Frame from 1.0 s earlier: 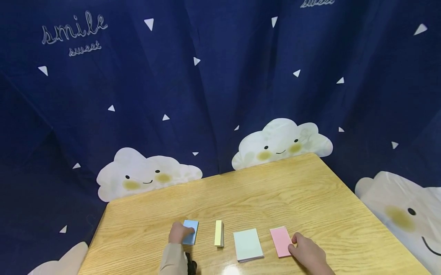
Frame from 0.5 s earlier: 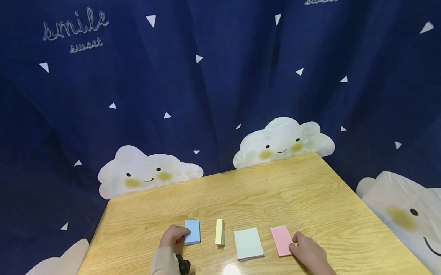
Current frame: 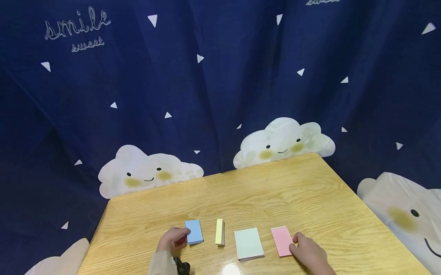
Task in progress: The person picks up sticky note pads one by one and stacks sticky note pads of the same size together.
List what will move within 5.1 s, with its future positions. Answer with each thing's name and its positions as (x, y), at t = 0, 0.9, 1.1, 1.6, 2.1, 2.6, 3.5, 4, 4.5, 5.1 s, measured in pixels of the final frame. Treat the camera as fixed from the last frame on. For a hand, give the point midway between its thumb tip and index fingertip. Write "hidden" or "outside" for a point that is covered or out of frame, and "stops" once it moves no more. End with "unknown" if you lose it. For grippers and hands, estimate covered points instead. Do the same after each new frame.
blue sticky note pad: (194, 231) (193, 222) (195, 220) (202, 219) (209, 216) (221, 219) (238, 221) (249, 224) (260, 230) (269, 233)
left hand: (192, 234) (191, 224) (192, 222) (199, 219) (207, 217) (217, 219) (235, 221) (245, 225) (257, 230) (267, 233)

